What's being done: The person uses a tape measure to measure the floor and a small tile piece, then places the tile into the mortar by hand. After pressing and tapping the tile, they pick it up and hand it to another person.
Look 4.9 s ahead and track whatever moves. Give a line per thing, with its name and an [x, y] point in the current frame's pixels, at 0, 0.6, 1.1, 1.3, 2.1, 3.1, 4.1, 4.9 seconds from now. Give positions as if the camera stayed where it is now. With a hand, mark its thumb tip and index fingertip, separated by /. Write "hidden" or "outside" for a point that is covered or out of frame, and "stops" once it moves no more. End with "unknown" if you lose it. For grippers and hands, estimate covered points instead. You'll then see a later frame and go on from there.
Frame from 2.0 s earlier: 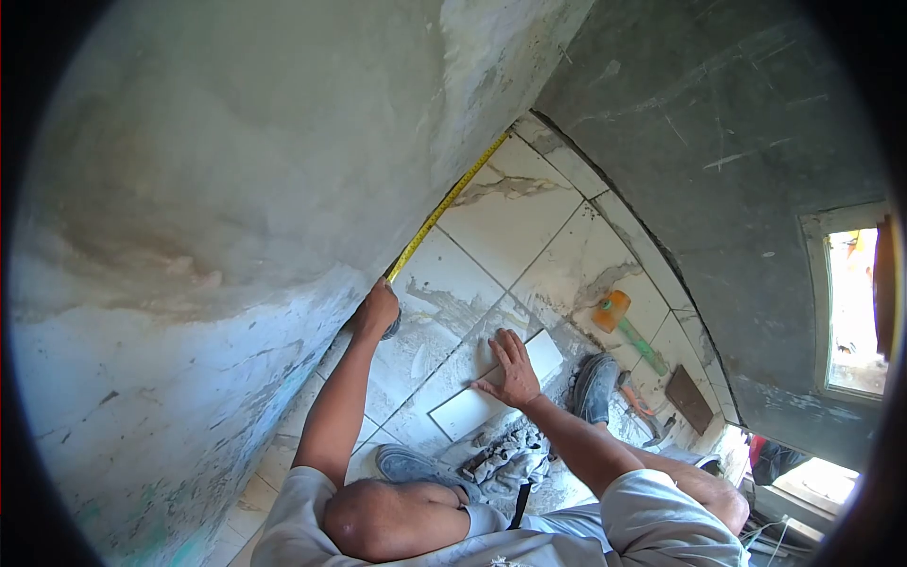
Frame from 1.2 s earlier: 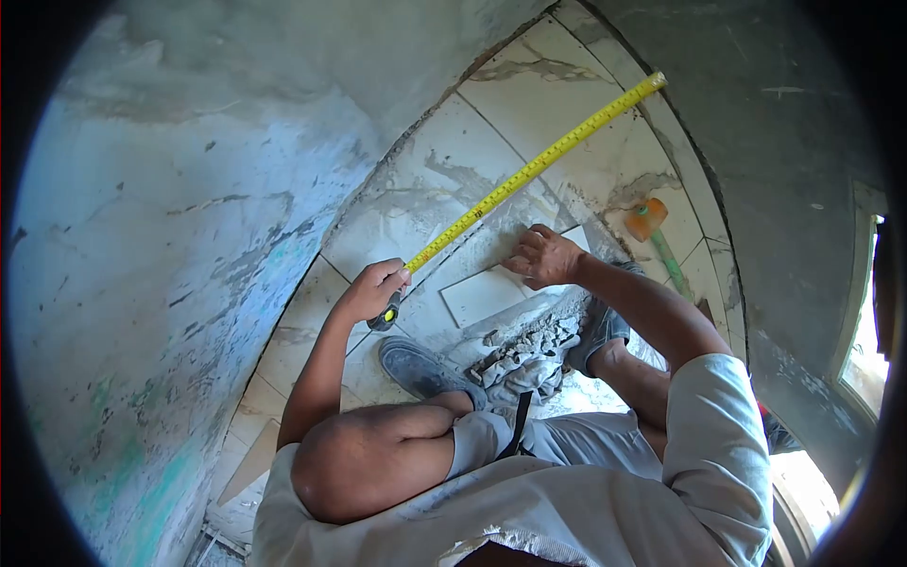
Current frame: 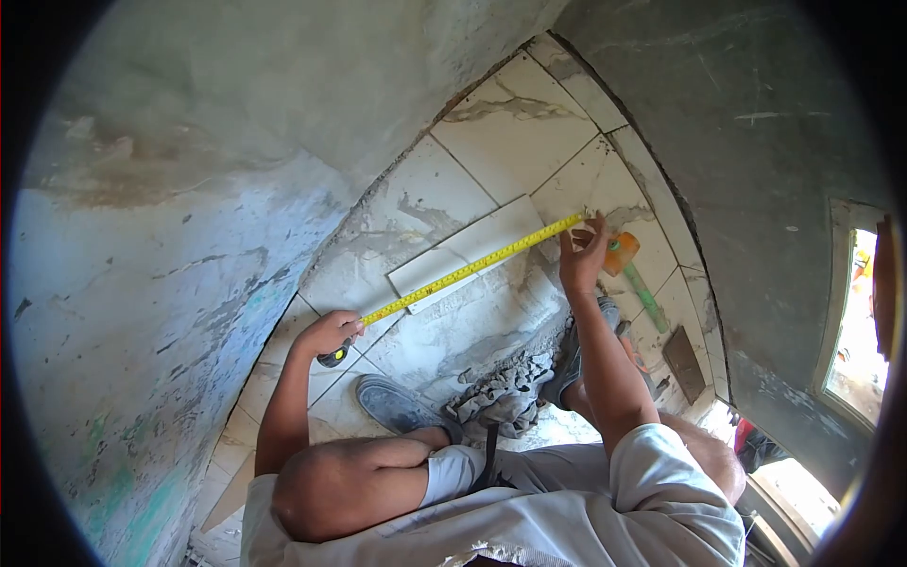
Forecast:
tape measure with yellow blade: [335, 353] [362, 330] [356, 329] [359, 329] [370, 321] stops
left hand: [360, 325]/[358, 335] [386, 298]/[380, 298] [383, 301]/[380, 306] [385, 298]/[382, 305] [385, 282]/[383, 282] stops
right hand: [561, 232]/[581, 212] [533, 224]/[533, 216] [536, 223]/[538, 219] [538, 224]/[539, 216] [535, 215]/[534, 209] [529, 210]/[528, 204] stops

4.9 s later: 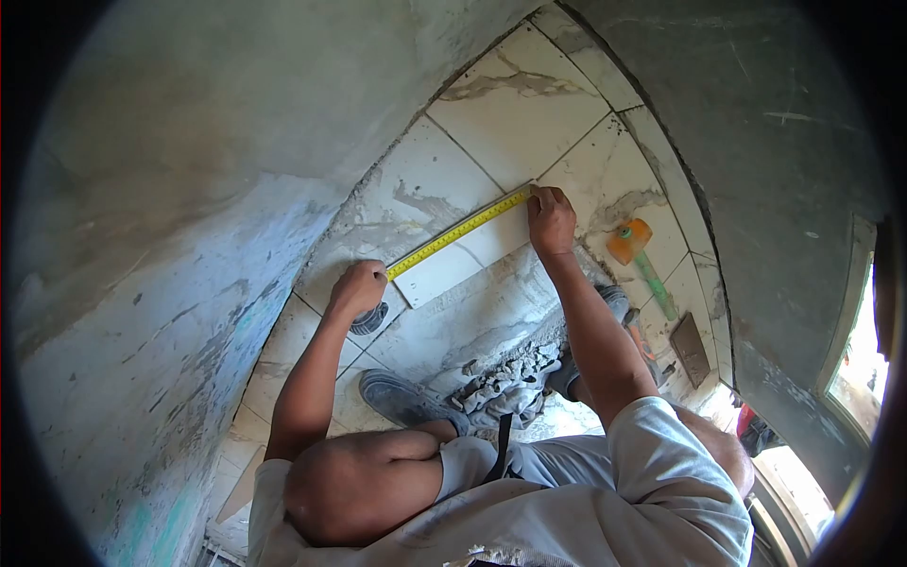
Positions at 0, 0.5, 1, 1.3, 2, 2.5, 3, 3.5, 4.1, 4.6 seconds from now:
tape measure with yellow blade: [368, 319] [370, 319] [370, 319] [371, 318] [385, 357] [390, 353] stops
left hand: [382, 276]/[379, 278] [384, 277]/[379, 270] [382, 274]/[381, 274] [381, 276]/[380, 275] [403, 316]/[403, 318] [407, 314]/[406, 315] stops
right hand: [534, 198]/[535, 189] [535, 197]/[534, 189] [534, 197]/[537, 194] [532, 199]/[534, 191] [549, 241]/[550, 233] stops

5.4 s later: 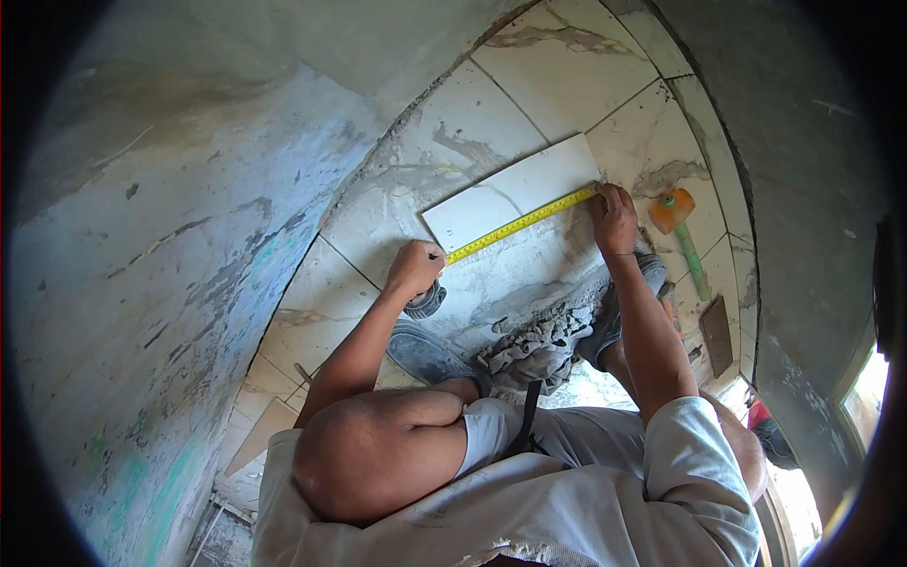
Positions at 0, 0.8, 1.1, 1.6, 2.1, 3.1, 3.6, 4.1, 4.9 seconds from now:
tape measure with yellow blade: [425, 299] [425, 300] [425, 300] [426, 300] [425, 300] [424, 300] [386, 261] [394, 263] [397, 264]
left hand: [443, 258]/[441, 263] [443, 259]/[442, 264] [443, 260]/[441, 264] [444, 260]/[442, 263] [443, 259]/[441, 264] [443, 260]/[442, 264] [411, 221]/[410, 225] stops
right hand: [600, 196]/[600, 186] [599, 197]/[600, 189] [598, 196]/[600, 187] [600, 196]/[600, 187] [599, 194]/[601, 186] [598, 196]/[600, 189] [579, 153]/[578, 145] [582, 147]/[581, 140] [581, 147]/[582, 139]

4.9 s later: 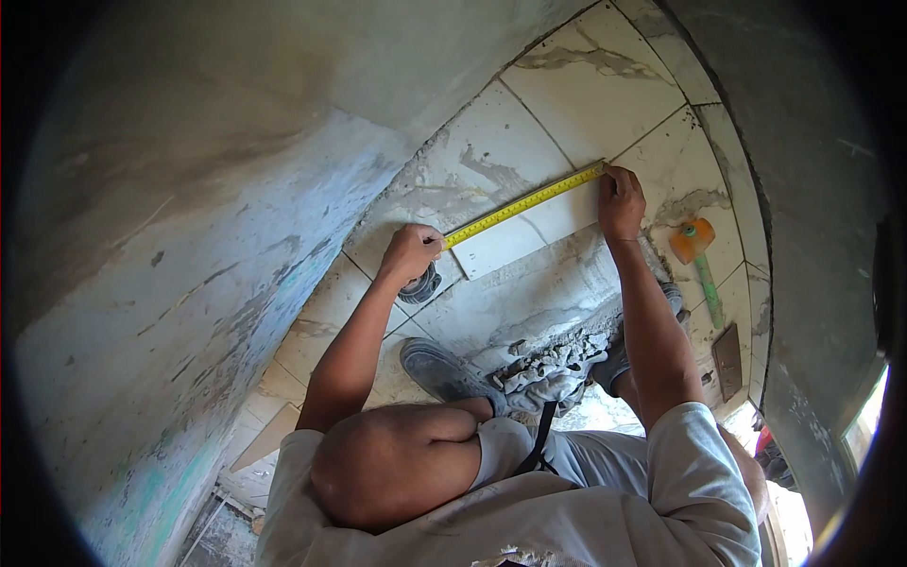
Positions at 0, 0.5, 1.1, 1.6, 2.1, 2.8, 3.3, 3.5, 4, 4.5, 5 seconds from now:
tape measure with yellow blade: [419, 285] [418, 285] [417, 284] [408, 323] [493, 339] [519, 370] [631, 345] [677, 332] [657, 388] [630, 412] [630, 412]
left hand: [441, 244]/[438, 246] [443, 243]/[440, 244] [441, 244]/[441, 244] [460, 298]/[453, 300] [532, 277]/[539, 277] [585, 334]/[563, 349] [648, 367]/[644, 340] [695, 330]/[681, 314] [650, 304]/[644, 271] [572, 232]/[574, 172] [562, 246]/[565, 181]
right hand: [607, 175]/[608, 167] [605, 176]/[606, 167] [605, 173]/[606, 168] [627, 213]/[628, 205] [737, 306]/[735, 279] [662, 351]/[650, 336] [736, 349]/[731, 319] [706, 349]/[705, 305] [656, 397]/[672, 381] [633, 459]/[644, 449] [674, 400]/[686, 393]

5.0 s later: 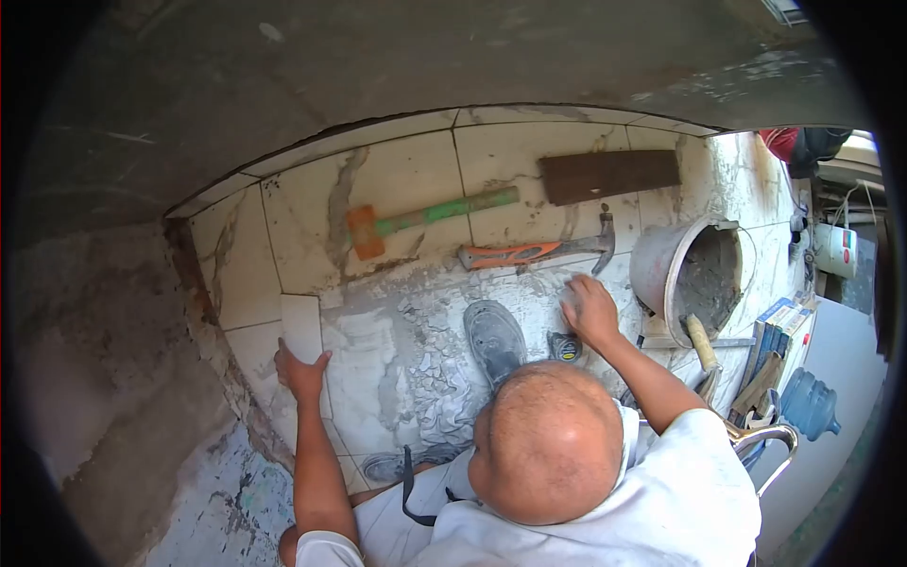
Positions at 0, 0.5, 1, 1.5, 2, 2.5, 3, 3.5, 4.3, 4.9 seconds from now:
white rectangular tile piece: [303, 352] [303, 303] stops
marbled tile piece with brown back: [609, 174] [612, 173] [615, 177] [534, 196] [257, 343] [300, 372] [304, 361] stops
right hand: [567, 304]/[571, 284] [574, 203]/[546, 154] [581, 212]/[551, 159] [446, 440]/[313, 153] [213, 361]/[175, 298] [321, 331]/[307, 304] [332, 326]/[319, 312] stops

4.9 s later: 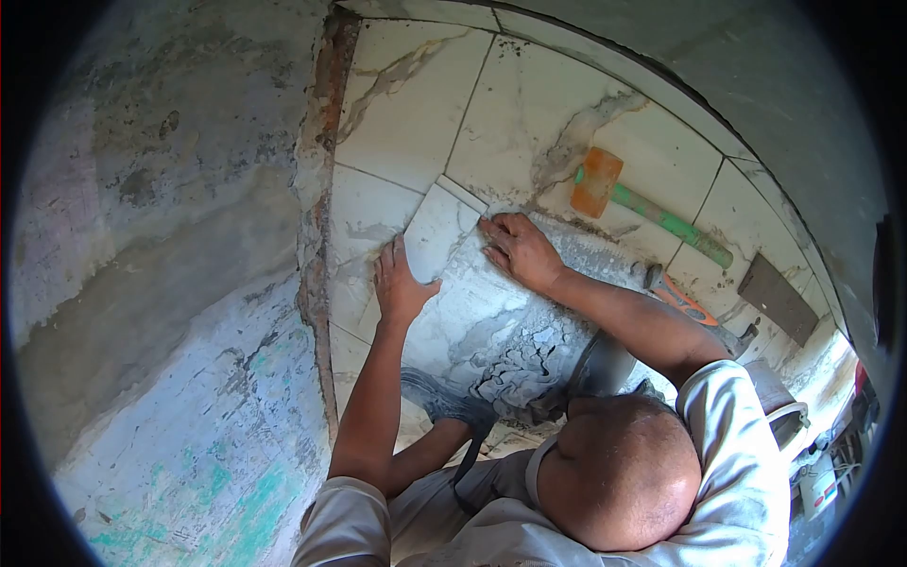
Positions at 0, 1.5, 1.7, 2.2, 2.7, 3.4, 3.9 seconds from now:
left hand: [435, 282]/[399, 235] [460, 248]/[421, 201] [460, 248]/[420, 201] [452, 248]/[419, 201] [441, 286]/[398, 233] [408, 322]/[373, 279] [408, 323]/[374, 278]

